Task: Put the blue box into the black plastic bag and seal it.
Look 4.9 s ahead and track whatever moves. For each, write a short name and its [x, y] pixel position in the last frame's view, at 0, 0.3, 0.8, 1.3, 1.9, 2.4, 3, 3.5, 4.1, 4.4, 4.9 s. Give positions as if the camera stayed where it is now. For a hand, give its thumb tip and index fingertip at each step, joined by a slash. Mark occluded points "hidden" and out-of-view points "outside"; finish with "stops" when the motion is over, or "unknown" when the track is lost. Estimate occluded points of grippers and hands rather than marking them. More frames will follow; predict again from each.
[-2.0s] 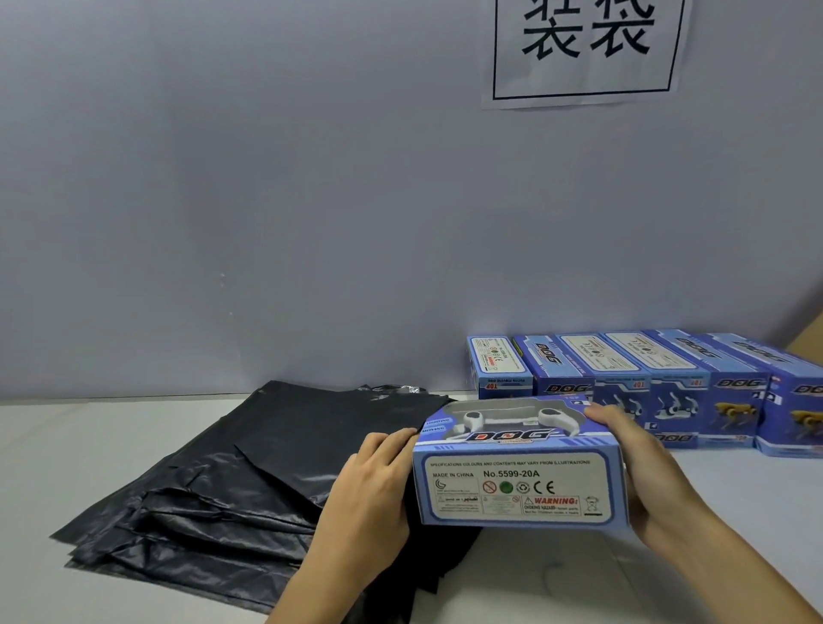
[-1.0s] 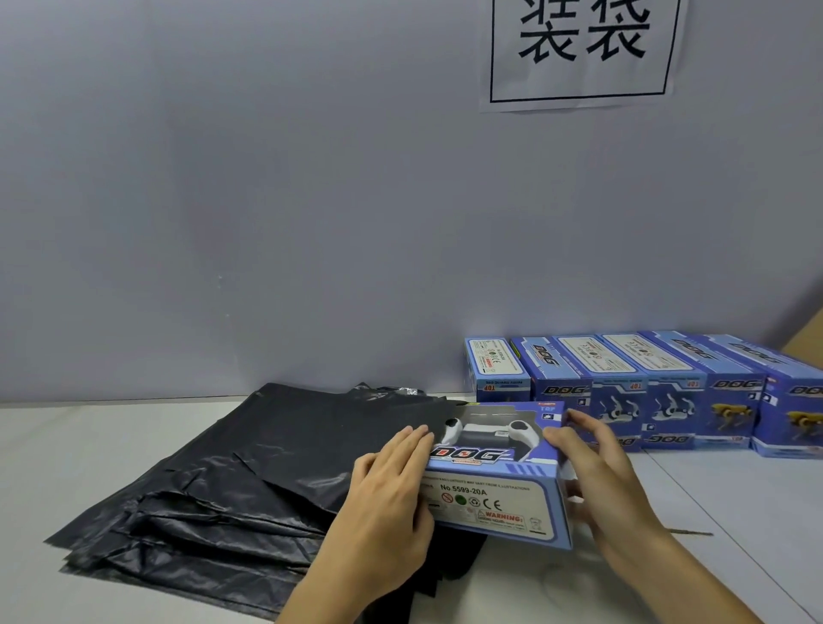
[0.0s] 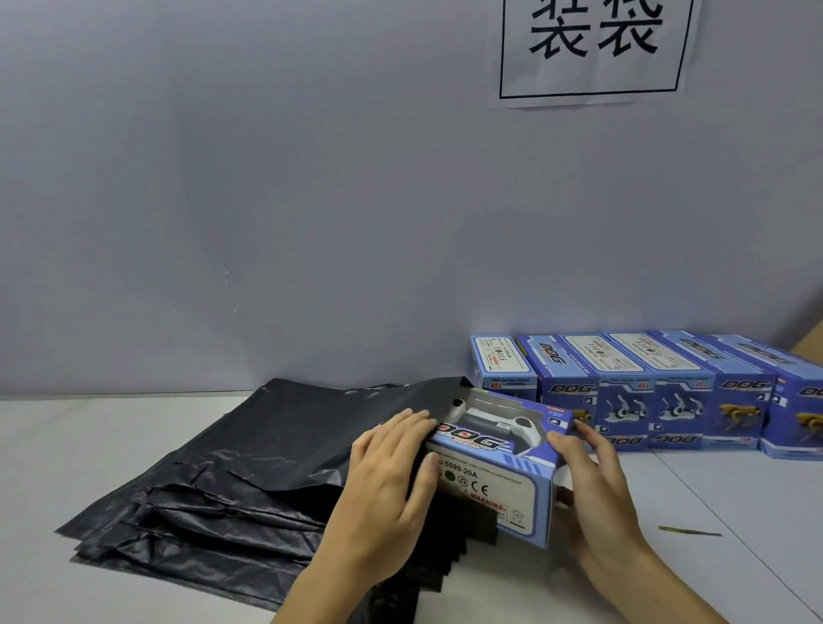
blue toy dog box: [496, 463] [501, 468] [496, 467] [502, 469] [507, 474] [515, 471] [514, 477] [519, 469] [521, 475] [516, 473] [512, 480]
black plastic mailer bag: [315, 450] [319, 448] [319, 450] [351, 447] [371, 446] [378, 444] [366, 449] [360, 452] [368, 452] [374, 441] [371, 435]
left hand: [435, 457]/[443, 409] [482, 557]/[450, 412] [427, 515]/[440, 424] [448, 529]/[448, 418] [447, 549]/[458, 441] [451, 538]/[447, 409] [440, 548]/[452, 441] [418, 532]/[416, 429] [437, 561]/[447, 445] [442, 534]/[449, 433] [458, 547]/[463, 443]
right hand: [547, 432]/[560, 420] [551, 434]/[562, 423] [552, 426]/[555, 419] [545, 429]/[557, 414] [535, 434]/[549, 419] [541, 433]/[554, 420] [536, 434]/[543, 422] [562, 424]/[558, 423] [540, 427]/[549, 417] [535, 428]/[548, 419] [525, 431]/[542, 423]

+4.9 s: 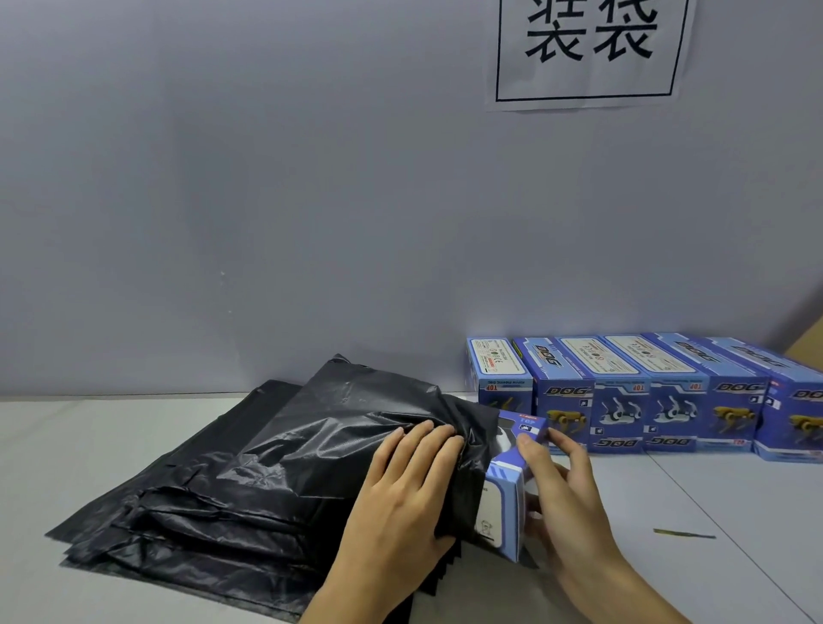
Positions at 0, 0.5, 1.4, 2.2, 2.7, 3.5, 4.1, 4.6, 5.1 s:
blue toy dog box: [508, 482] [494, 472] [451, 473] [453, 478] [529, 453] [508, 468] [468, 487] hidden hidden
black plastic mailer bag: [366, 437] [376, 414] [444, 396] [447, 414] [483, 391] [448, 403] [432, 407] [466, 434] [450, 455]
left hand: [454, 550]/[459, 446] [445, 445]/[430, 384] [408, 408]/[394, 385] [403, 426]/[417, 397] [490, 493]/[471, 436] [395, 412]/[419, 422] [410, 435]/[408, 436] [454, 464]/[439, 453] [416, 454]/[394, 423]
right hand: [521, 433]/[538, 425] [461, 485]/[513, 420] [442, 542]/[429, 483] [457, 523]/[422, 461] [496, 454]/[557, 404] [517, 444]/[558, 412] [448, 506]/[487, 441] [486, 485]/[489, 467] [459, 488]/[478, 497]

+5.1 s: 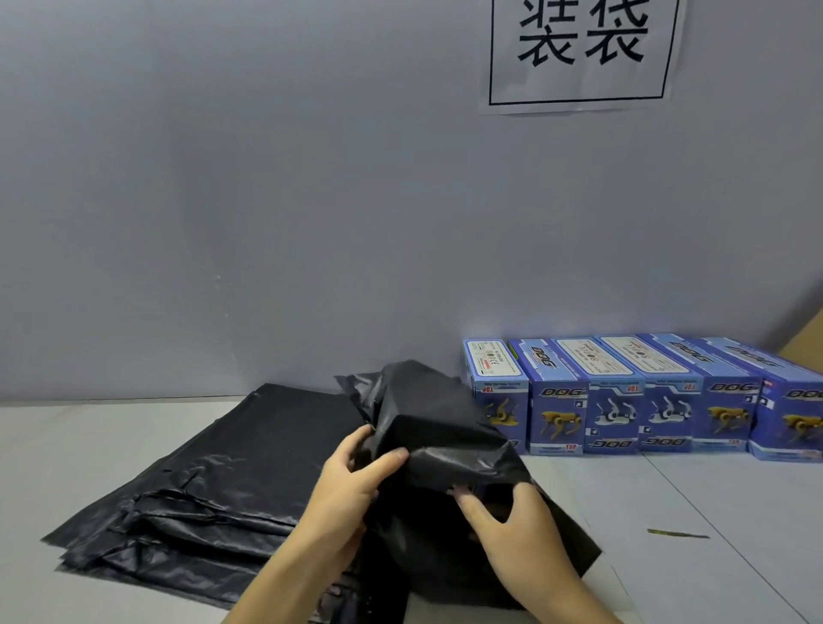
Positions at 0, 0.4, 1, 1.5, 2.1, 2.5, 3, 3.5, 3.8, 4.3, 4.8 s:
black plastic mailer bag: [444, 457] [429, 464] [419, 468] [417, 467] [414, 479] [404, 494] [408, 497] [399, 465] [401, 445] [398, 472] [398, 477]
left hand: [410, 456]/[388, 425] [446, 513]/[437, 431] [400, 537]/[418, 462] [397, 513]/[403, 453] [337, 507]/[371, 488] [330, 514]/[359, 523] [331, 545]/[347, 542] [321, 486]/[332, 472] [307, 449]/[323, 434] [321, 459]/[302, 498] [318, 468]/[305, 497]
right hand: [453, 490]/[472, 499] [442, 517]/[457, 522] [455, 514]/[456, 447] [456, 529]/[460, 522] [483, 484]/[467, 482] [480, 515]/[456, 531] [530, 577]/[467, 539] [508, 499]/[507, 503] [523, 442]/[518, 443] [501, 485]/[496, 478] [474, 509]/[488, 506]

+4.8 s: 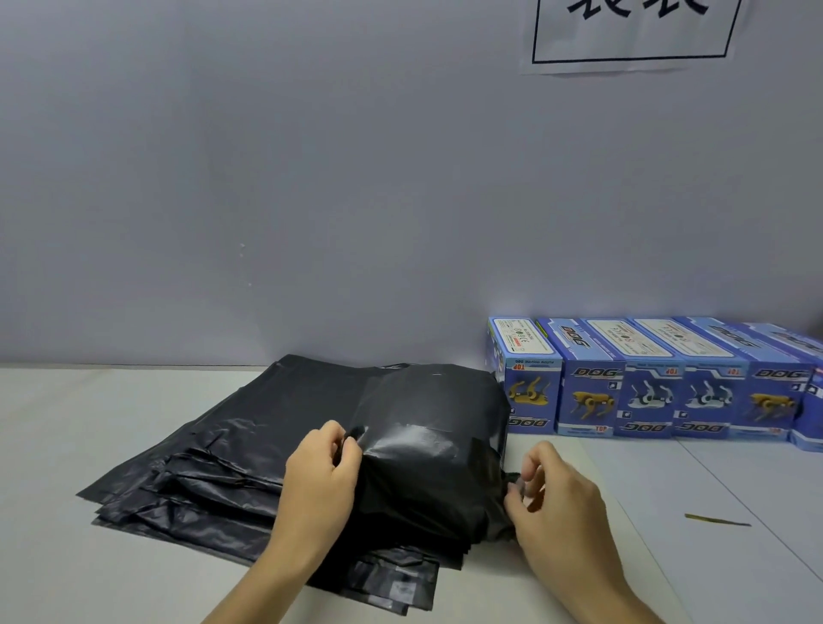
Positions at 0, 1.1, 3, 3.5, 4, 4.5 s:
left hand: [347, 438]/[335, 465] [393, 442]/[395, 410] unknown
right hand: [505, 485]/[522, 483] [479, 474]/[480, 417] unknown

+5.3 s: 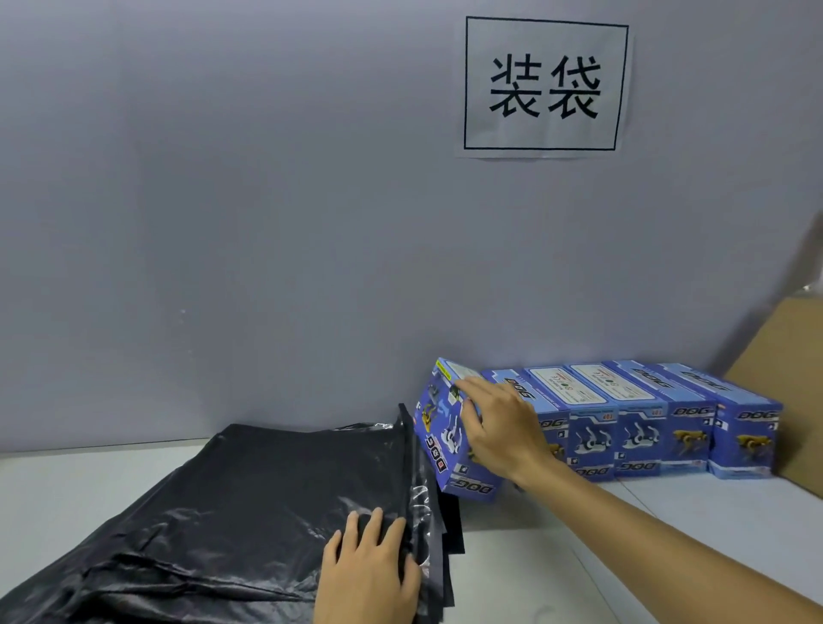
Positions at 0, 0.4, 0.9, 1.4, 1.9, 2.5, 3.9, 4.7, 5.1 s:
blue toy dog box: [459, 428] [493, 457] [459, 530] [445, 484] [513, 467] [529, 474] [480, 504] [495, 488] [496, 510]
black plastic mailer bag: [264, 521] [271, 528] [290, 550] [290, 550] [290, 550] [302, 552] [305, 548] [332, 528] [340, 532]
left hand: [414, 539]/[406, 494] [400, 541]/[375, 573] [406, 470]/[408, 469] [396, 473]/[395, 479] [385, 545]/[373, 504] [396, 527]/[393, 531] [388, 500]/[396, 493] [428, 563]/[432, 462] [456, 585]/[454, 491]
right hand: [467, 398]/[454, 381] [552, 433]/[539, 409] [539, 473]/[521, 454] [533, 471]/[520, 443] [588, 441]/[559, 437] [590, 438]/[567, 453] [542, 478]/[545, 446] [554, 462]/[560, 444] [537, 484]/[543, 458]

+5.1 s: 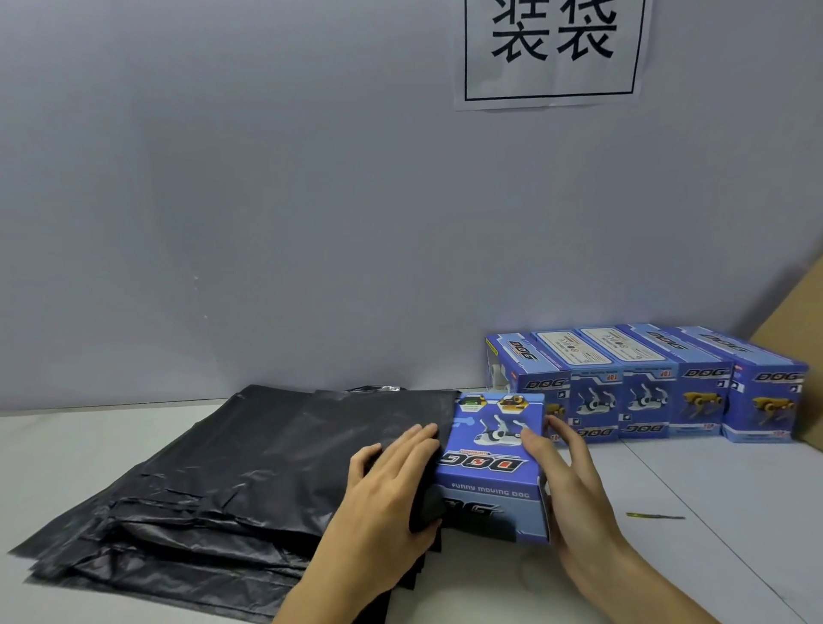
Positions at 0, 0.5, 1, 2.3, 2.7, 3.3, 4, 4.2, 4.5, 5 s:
blue toy dog box: [490, 464] [502, 464] [521, 454] hidden hidden hidden hidden hidden hidden hidden
black plastic mailer bag: [309, 463] [362, 457] [402, 431] [419, 431] [463, 453] [442, 451] [405, 480] [403, 491] [390, 495] [390, 498]
left hand: [442, 528]/[442, 442] [471, 508]/[452, 422] [366, 421]/[361, 409] [410, 436]/[427, 445] [449, 479]/[459, 479] [412, 447]/[417, 459] [387, 458]/[406, 460] [361, 489]/[384, 494] [329, 490]/[357, 494] [307, 567]/[345, 541]
right hand: [523, 435]/[534, 413] [519, 438]/[534, 412] [527, 436]/[540, 405] [464, 491]/[482, 436] unknown

